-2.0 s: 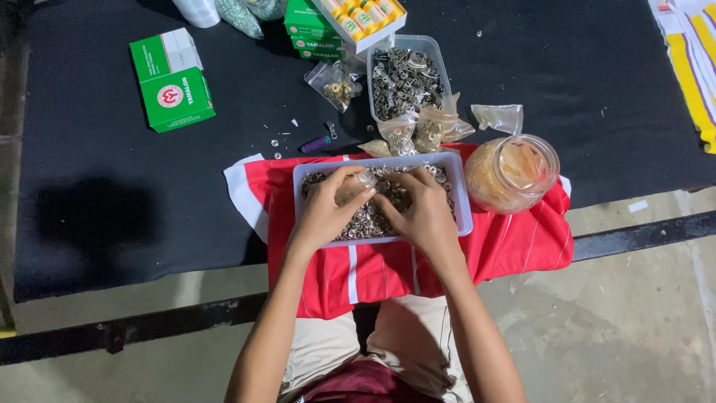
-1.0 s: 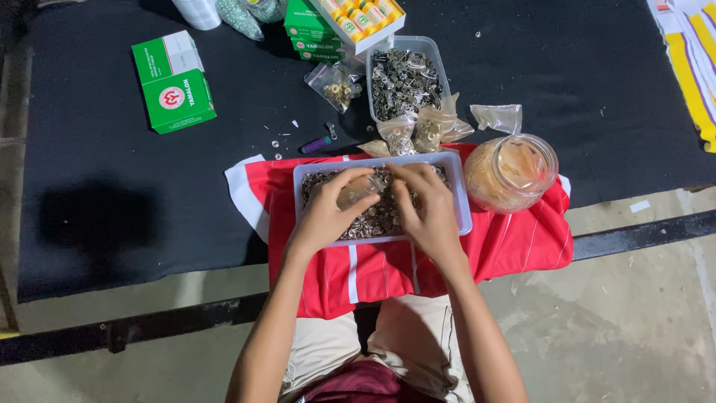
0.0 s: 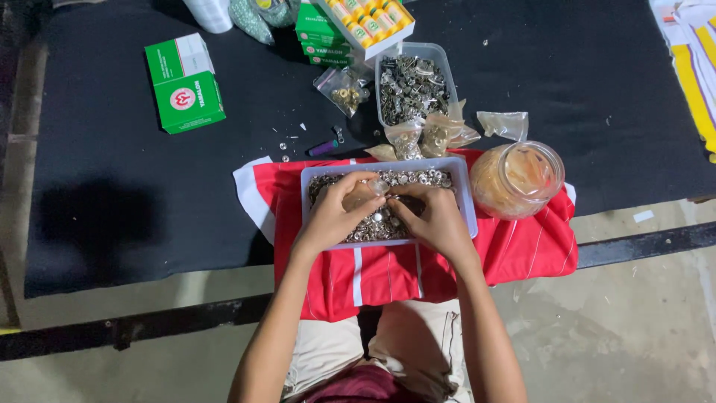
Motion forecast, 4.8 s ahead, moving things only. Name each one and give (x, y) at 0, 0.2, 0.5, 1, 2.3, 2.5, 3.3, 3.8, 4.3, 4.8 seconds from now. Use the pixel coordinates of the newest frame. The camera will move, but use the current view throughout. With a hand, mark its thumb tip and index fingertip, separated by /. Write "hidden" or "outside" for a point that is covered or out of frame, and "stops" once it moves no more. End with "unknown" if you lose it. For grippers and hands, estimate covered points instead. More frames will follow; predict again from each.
small clear plastic bag: (366, 191) (363, 190) (363, 188) (359, 194) (363, 201) (362, 203) (306, 166) (340, 146) (320, 156) (328, 165)
left hand: (382, 203)/(382, 178) (382, 202)/(381, 177) (372, 194)/(377, 178) (381, 202)/(377, 184) (378, 214)/(382, 188) (378, 215)/(381, 190) (293, 142)/(314, 140) (347, 147)/(358, 129) (332, 157)/(338, 131) (341, 169)/(347, 145)
right hand: (391, 203)/(386, 192) (392, 198)/(387, 189) (396, 196)/(386, 189) (390, 207)/(385, 188) (397, 203)/(396, 191) (395, 202)/(395, 189) (349, 228)/(344, 207) (337, 223)/(335, 217) (339, 196)/(331, 195) (361, 178)/(351, 164)

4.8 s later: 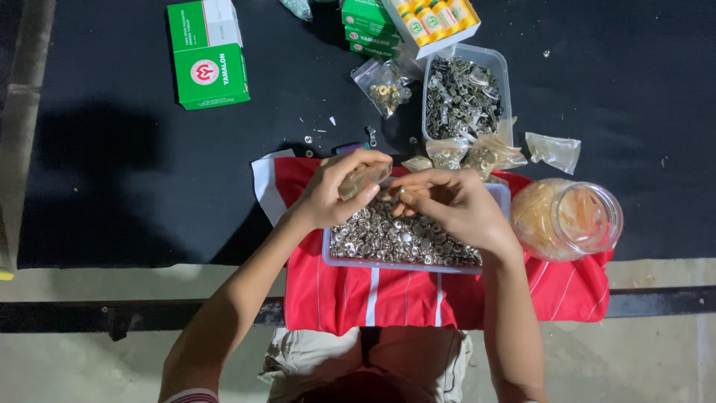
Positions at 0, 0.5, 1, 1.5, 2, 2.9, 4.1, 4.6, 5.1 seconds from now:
small clear plastic bag: (365, 179) (375, 197) (372, 194) (377, 199) (381, 199) (378, 198) (377, 202) (358, 188) (365, 183)
left hand: (379, 186)/(388, 159) (383, 208)/(398, 180) (383, 203)/(398, 176) (387, 210)/(404, 183) (394, 217)/(403, 180) (394, 216)/(410, 171) (397, 220)/(410, 187) (358, 171)/(377, 158) (360, 190)/(377, 167)
right hand: (401, 200)/(392, 182) (408, 206)/(411, 185) (406, 205)/(414, 183) (412, 205)/(417, 187) (411, 209)/(422, 182) (435, 206)/(429, 185) (408, 210)/(408, 197) (353, 241)/(352, 224) (381, 220)/(378, 208)

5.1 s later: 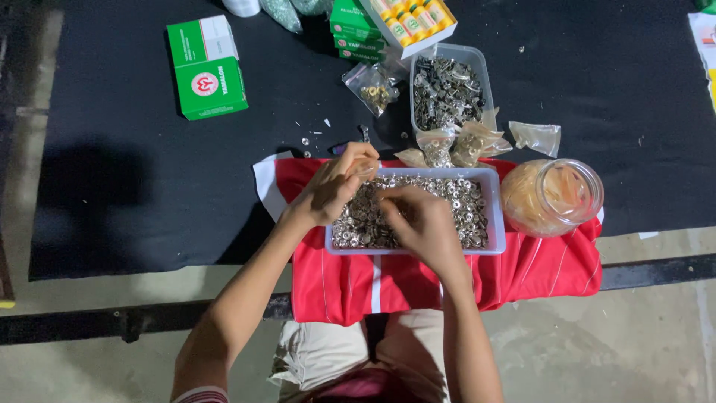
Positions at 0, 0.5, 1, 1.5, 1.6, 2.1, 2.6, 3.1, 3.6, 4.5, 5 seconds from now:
small clear plastic bag: (362, 171) (375, 193) (362, 174) (350, 170) (354, 172) (354, 168) (355, 169) (365, 185) (371, 196) (366, 176) (375, 190)
left hand: (359, 176)/(373, 157) (397, 217)/(395, 176) (381, 186)/(376, 157) (346, 155)/(367, 145) (348, 158)/(367, 147) (356, 166)/(372, 149) (353, 166)/(372, 149) (391, 208)/(388, 168) (397, 223)/(400, 181) (382, 194)/(390, 155) (395, 206)/(398, 171)
right hand: (380, 206)/(376, 196) (399, 196)/(400, 189) (374, 212)/(373, 201) (354, 233)/(347, 218) (355, 235)/(346, 223) (345, 237)/(342, 232) (337, 236)/(329, 229) (401, 197)/(401, 192) (391, 200)/(390, 189) (386, 217)/(386, 205) (403, 198)/(405, 190)

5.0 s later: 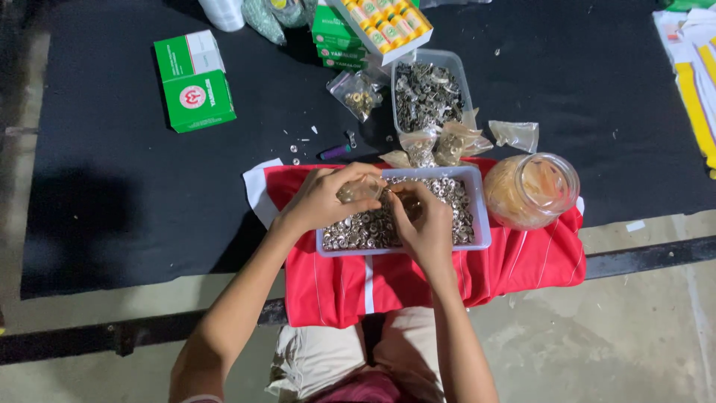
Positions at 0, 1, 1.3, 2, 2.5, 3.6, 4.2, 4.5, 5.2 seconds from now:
small clear plastic bag: (361, 190) (355, 198) (354, 198) (357, 198) (354, 196) (353, 199) (352, 201) (352, 203) (355, 194)
left hand: (381, 205)/(382, 172) (380, 206)/(380, 194) (379, 204)/(381, 194) (378, 204)/(383, 193) (376, 197)/(384, 191) (372, 204)/(376, 198) (373, 203)/(374, 204) (373, 207)/(374, 205) (383, 206)/(386, 181)
right hand: (389, 197)/(390, 190) (381, 203)/(387, 196) (383, 202)/(389, 194) (384, 205)/(388, 199) (381, 202)/(381, 189) (375, 209)/(373, 199) (373, 216)/(377, 203) (373, 216)/(378, 205) (390, 198)/(384, 189)

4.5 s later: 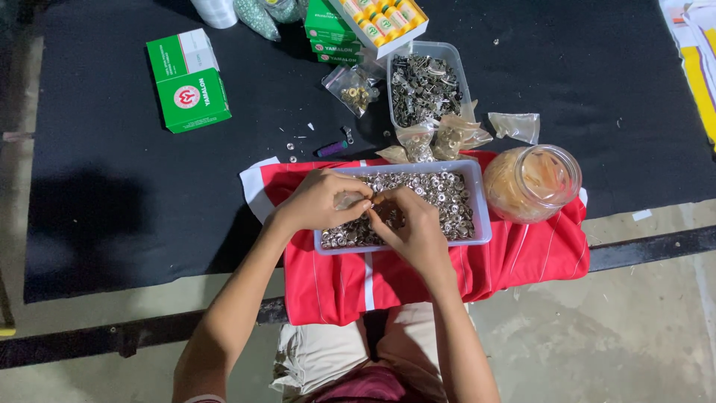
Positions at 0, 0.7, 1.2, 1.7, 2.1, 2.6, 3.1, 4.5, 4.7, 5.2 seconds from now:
small clear plastic bag: (349, 200) (351, 191) (353, 200) (355, 193) (344, 177) (353, 183) (362, 194) (350, 169) (349, 170) (357, 186)
left hand: (370, 204)/(371, 201) (380, 202)/(383, 177) (371, 234)/(377, 183) (378, 203)/(376, 185) (366, 184)/(351, 171) (362, 206)/(361, 178) (377, 216)/(380, 178) (365, 173)/(365, 155) (363, 174)/(365, 156) (377, 202)/(376, 170)
right hand: (370, 213)/(375, 202) (386, 195)/(381, 185) (366, 213)/(359, 206) (379, 203)/(368, 190) (370, 209)/(367, 192) (384, 191)/(387, 183) (386, 195)/(387, 187) (374, 210)/(362, 200) (363, 220)/(357, 203) (380, 195)/(379, 189)

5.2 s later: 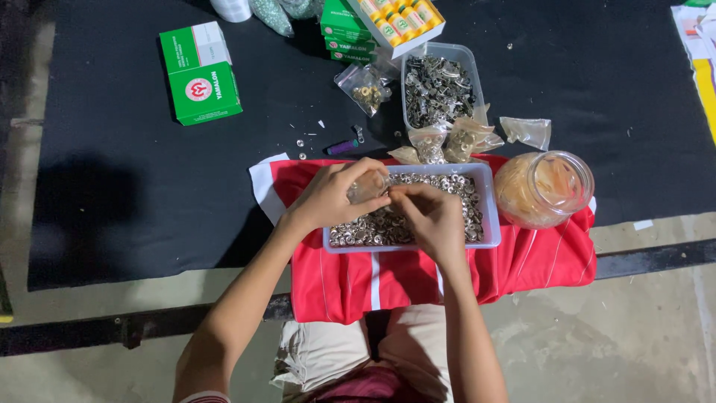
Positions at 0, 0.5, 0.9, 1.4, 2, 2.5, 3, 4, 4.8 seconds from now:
small clear plastic bag: (368, 186) (372, 196) (373, 196) (369, 184) (369, 179) (360, 168) (359, 180) (359, 194) (359, 187)
left hand: (388, 202)/(388, 171) (383, 217)/(390, 182) (384, 214)/(390, 181) (386, 202)/(391, 173) (383, 190)/(382, 172) (376, 171)/(375, 156) (366, 190)/(377, 171) (381, 195)/(384, 185) (384, 189)/(388, 182)
right hand: (391, 196)/(389, 189) (391, 196)/(396, 186) (400, 188)/(390, 184) (397, 189)/(398, 174) (380, 205)/(380, 196) (377, 206)/(365, 193) (381, 205)/(376, 194) (387, 194)/(385, 187) (384, 197)/(386, 176)

